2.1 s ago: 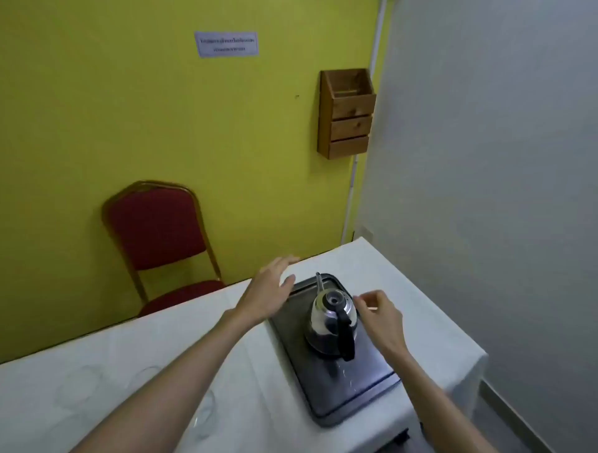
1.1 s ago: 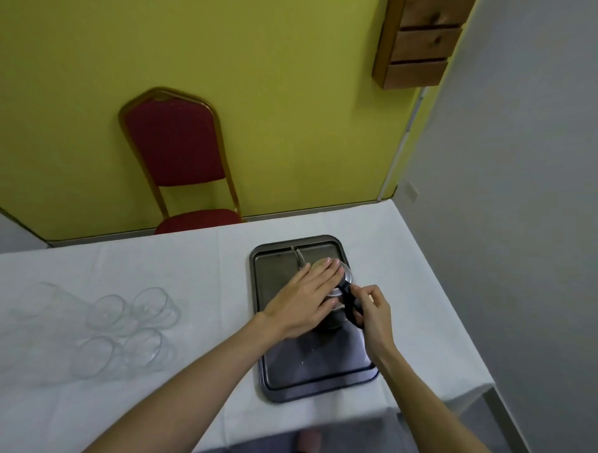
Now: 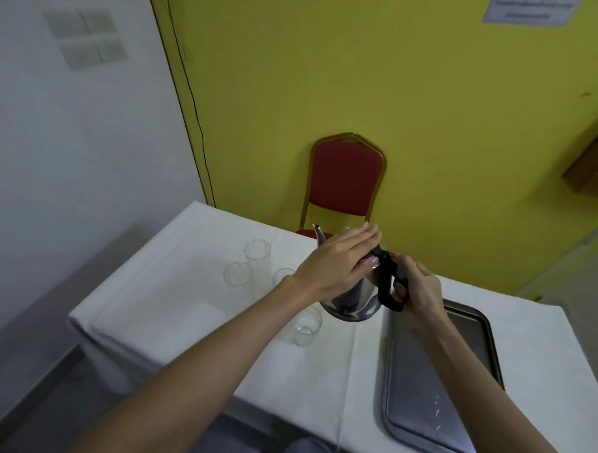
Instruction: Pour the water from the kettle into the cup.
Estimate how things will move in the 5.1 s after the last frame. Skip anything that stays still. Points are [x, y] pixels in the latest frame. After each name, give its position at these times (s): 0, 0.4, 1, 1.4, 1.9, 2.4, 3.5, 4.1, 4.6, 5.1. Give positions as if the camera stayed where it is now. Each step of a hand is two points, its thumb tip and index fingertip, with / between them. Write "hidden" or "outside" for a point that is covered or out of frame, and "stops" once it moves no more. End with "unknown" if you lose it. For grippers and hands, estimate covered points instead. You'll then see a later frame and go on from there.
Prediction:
steel kettle with black handle: [353, 288] [313, 272] [303, 274] [310, 278] [312, 280] [314, 278] [313, 276] [314, 276] [312, 277] [309, 278]
left hand: [374, 256]/[377, 229] [322, 238]/[322, 213] [307, 241]/[306, 216] [307, 245]/[306, 220] [308, 246]/[307, 221] [308, 244]/[307, 219] [304, 243]/[302, 218] [304, 243]/[301, 219] stops
right hand: [393, 256]/[400, 263] [337, 235]/[355, 248] [321, 235]/[338, 242] [321, 235]/[337, 244] [322, 237]/[338, 246] [324, 234]/[338, 241] [317, 230]/[332, 238] [315, 228]/[331, 238] [310, 228]/[328, 240] [310, 230]/[328, 243]

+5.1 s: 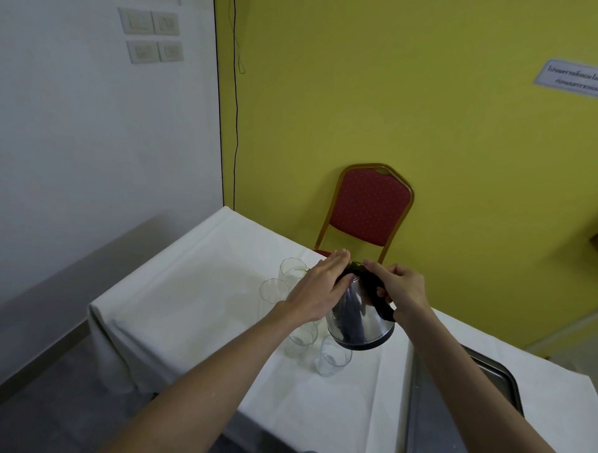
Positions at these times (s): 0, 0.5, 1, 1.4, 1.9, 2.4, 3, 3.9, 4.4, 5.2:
steel kettle with black handle: [359, 310] [354, 307] [353, 313] [348, 323] [354, 323] [353, 314] [352, 309] stops
left hand: [353, 273]/[348, 248] [364, 270]/[360, 243] [364, 276]/[361, 250] [336, 287]/[331, 261] [332, 288]/[323, 263] [327, 282]/[319, 259] [325, 277]/[317, 254] [330, 278]/[315, 253] stops
right hand: [364, 261]/[382, 277] [378, 265]/[389, 281] [377, 272]/[385, 283] [347, 274]/[363, 292] [340, 270]/[357, 289] [334, 262]/[351, 278] [329, 259]/[345, 274] [329, 255]/[346, 269] stops

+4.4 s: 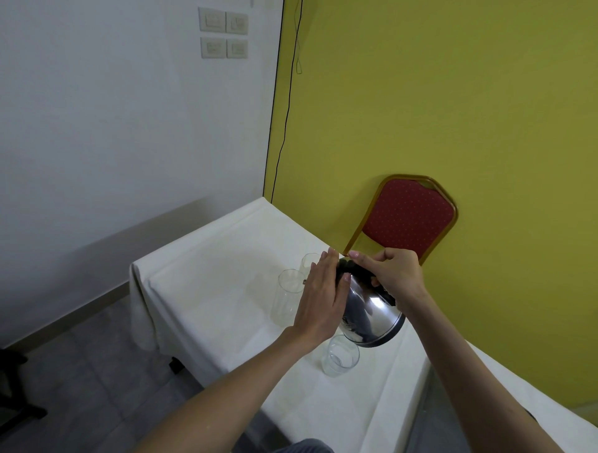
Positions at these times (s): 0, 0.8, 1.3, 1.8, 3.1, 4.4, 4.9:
steel kettle with black handle: [367, 305] [368, 308] [366, 311] [361, 327] [404, 344] [407, 349] [414, 369]
left hand: [346, 273]/[337, 248] [348, 274]/[338, 250] [348, 275]/[340, 250] [370, 285]/[370, 261] [389, 307]/[383, 284] [395, 309]/[390, 285] [431, 331]/[429, 303]
right hand: [349, 251]/[365, 268] [350, 252]/[368, 268] [352, 254]/[367, 273] [385, 282]/[396, 300] [395, 288]/[409, 311] [405, 291]/[416, 314] [445, 327]/[458, 361]

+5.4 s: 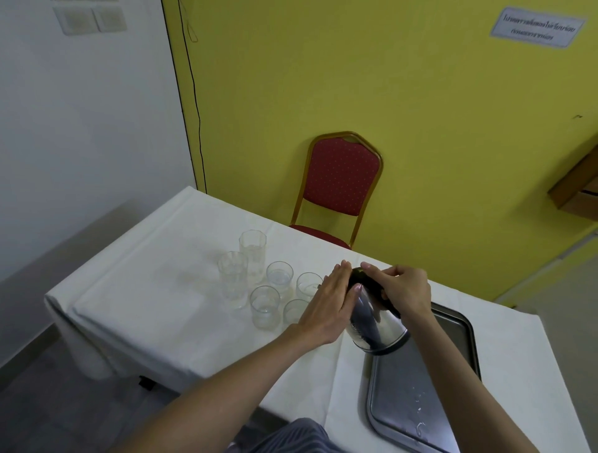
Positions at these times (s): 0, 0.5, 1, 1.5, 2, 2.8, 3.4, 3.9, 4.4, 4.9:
steel kettle with black handle: [375, 315] [375, 312] [375, 311] [374, 313] [372, 329] [338, 321] [327, 318] [324, 314] [325, 316] [341, 334]
left hand: [358, 283]/[349, 260] [358, 280]/[347, 259] [356, 279]/[345, 259] [358, 280]/[347, 260] [374, 296]/[367, 273] [318, 294]/[310, 269] [303, 291]/[290, 269] [298, 289]/[287, 268] [300, 290]/[289, 268] [335, 296]/[331, 272]
right hand: [362, 260]/[376, 282] [359, 254]/[375, 275] [358, 253]/[374, 274] [359, 255]/[374, 277] [385, 282]/[396, 307] [325, 267]/[342, 288] [299, 258]/[320, 278] [292, 255]/[314, 274] [295, 256]/[317, 276] [350, 279]/[368, 302]

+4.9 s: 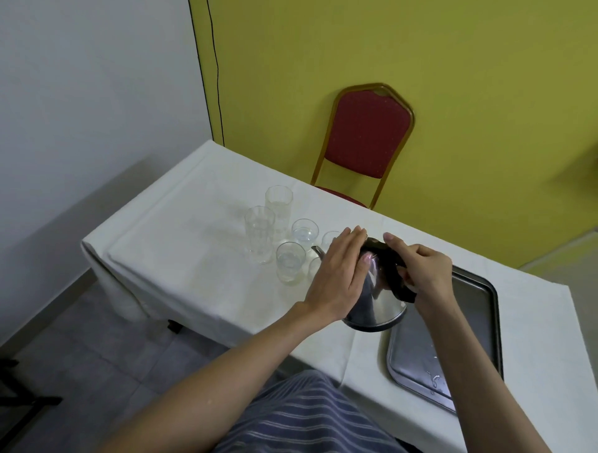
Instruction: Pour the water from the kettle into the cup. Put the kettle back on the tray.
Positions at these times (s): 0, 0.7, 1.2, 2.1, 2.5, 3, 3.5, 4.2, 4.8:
steel kettle with black handle: [372, 290] [398, 296] [393, 292] [391, 289] [392, 290] [394, 295] [405, 307] [472, 300] [484, 304]
left hand: [369, 252]/[364, 229] [378, 274]/[366, 244] [370, 272]/[355, 244] [365, 270]/[349, 242] [366, 271]/[350, 243] [373, 277]/[359, 245] [409, 293]/[408, 259] [483, 306]/[495, 283] [488, 315]/[506, 288]
right hand: [384, 236]/[402, 260] [383, 236]/[402, 263] [370, 230]/[390, 254] [360, 228]/[384, 250] [360, 228]/[384, 250] [375, 237]/[397, 261] [444, 265]/[438, 293] [499, 319]/[509, 332] [513, 324]/[507, 333]

